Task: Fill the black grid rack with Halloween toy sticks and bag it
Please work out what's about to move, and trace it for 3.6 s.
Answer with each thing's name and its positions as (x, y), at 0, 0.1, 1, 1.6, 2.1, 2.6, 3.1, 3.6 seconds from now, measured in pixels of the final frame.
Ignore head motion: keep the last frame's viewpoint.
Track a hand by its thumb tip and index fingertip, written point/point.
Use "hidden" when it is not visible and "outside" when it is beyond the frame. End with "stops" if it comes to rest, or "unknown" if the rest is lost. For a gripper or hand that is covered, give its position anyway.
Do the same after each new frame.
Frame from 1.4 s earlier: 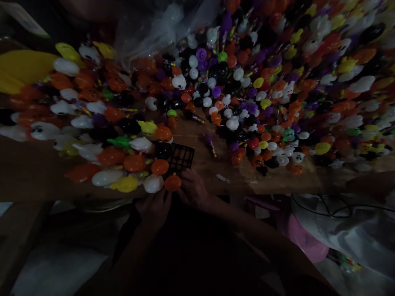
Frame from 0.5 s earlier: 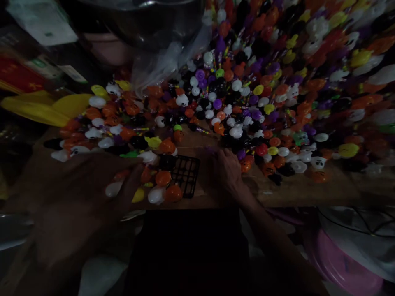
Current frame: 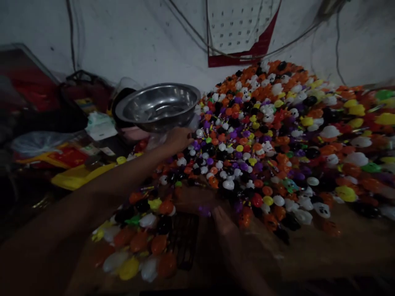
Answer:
purple toy stick: (205, 212) (209, 213) (219, 203) (230, 194) (205, 216) (210, 226) (219, 233) (206, 220)
orange toy topper: hidden hidden (238, 108) (193, 183) (187, 210) (192, 214) (195, 217) (199, 220)
left hand: (190, 140)/(189, 141) (200, 137)/(199, 138) (239, 112)/(240, 106) (200, 173)/(200, 174) (199, 193)/(196, 203) unknown

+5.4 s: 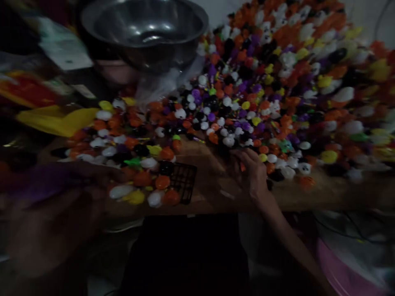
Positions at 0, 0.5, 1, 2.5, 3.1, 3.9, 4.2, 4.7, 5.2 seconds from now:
purple toy stick: hidden hidden (3, 169) (115, 230) (161, 211) hidden hidden (195, 158) hidden
orange toy topper: hidden hidden outside (81, 260) (179, 214) (199, 154) (184, 154) (187, 153) hidden
right hand: (233, 156)/(225, 154) (172, 127)/(165, 128) (166, 97)/(168, 92) (168, 188)/(159, 189) (177, 181)/(172, 183) (197, 162)/(199, 155) (190, 165)/(190, 155) (202, 164)/(197, 160) unknown

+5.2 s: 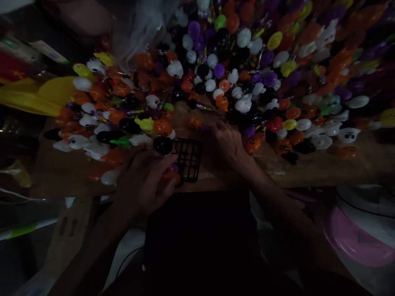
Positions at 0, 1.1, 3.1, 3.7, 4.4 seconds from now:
white skull toy stick: (153, 101) (153, 101) (150, 95) (198, 134) (186, 153)
left hand: (171, 174)/(179, 156) (176, 172)/(180, 172) (179, 170)/(182, 170) (172, 174)/(176, 170) (169, 176)/(171, 168)

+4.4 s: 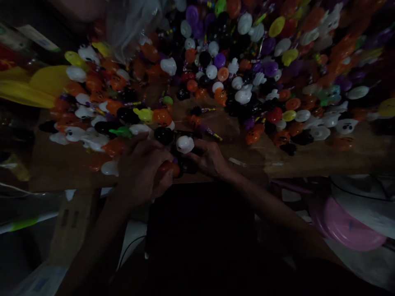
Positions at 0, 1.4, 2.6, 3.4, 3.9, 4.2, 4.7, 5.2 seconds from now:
white skull toy stick: (185, 145) (181, 152) (177, 155) stops
orange pumpkin stick with green collar: (167, 106) (167, 106) (167, 106) (171, 94) (193, 130) (226, 107) (222, 105) (205, 70)
left hand: (169, 167)/(171, 160) (178, 169)/(185, 143) (179, 156)/(184, 142) (181, 167)/(171, 139) (176, 168)/(183, 153) (178, 168)/(182, 157) (186, 166)/(186, 150) (71, 132)/(82, 119)
right hand: (182, 154)/(184, 154) (185, 160)/(179, 159) (187, 134)/(185, 140) (185, 90)/(190, 94) (208, 143)/(205, 139) (221, 129)/(224, 131) (217, 121)/(224, 122) (199, 89)/(202, 94)

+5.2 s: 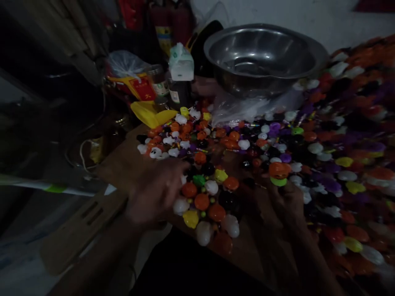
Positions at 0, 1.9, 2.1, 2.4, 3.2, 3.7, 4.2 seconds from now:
orange pumpkin stick with green collar: (279, 171) (261, 211) (244, 211) (242, 204) (233, 202) (250, 200) (248, 200)
left hand: (179, 176)/(189, 169) (221, 229)/(228, 225) unknown
right hand: (267, 178)/(264, 180) (259, 217)/(256, 216) (248, 219)/(242, 219) (236, 215)/(234, 217) (228, 217)/(226, 214) (251, 218)/(246, 207) (240, 216)/(236, 218)

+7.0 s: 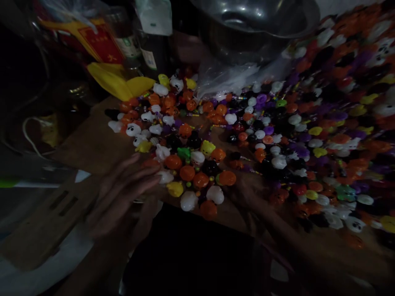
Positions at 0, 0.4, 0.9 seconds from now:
left hand: (154, 188)/(167, 172) (210, 182)/(209, 155) (205, 173)/(215, 153)

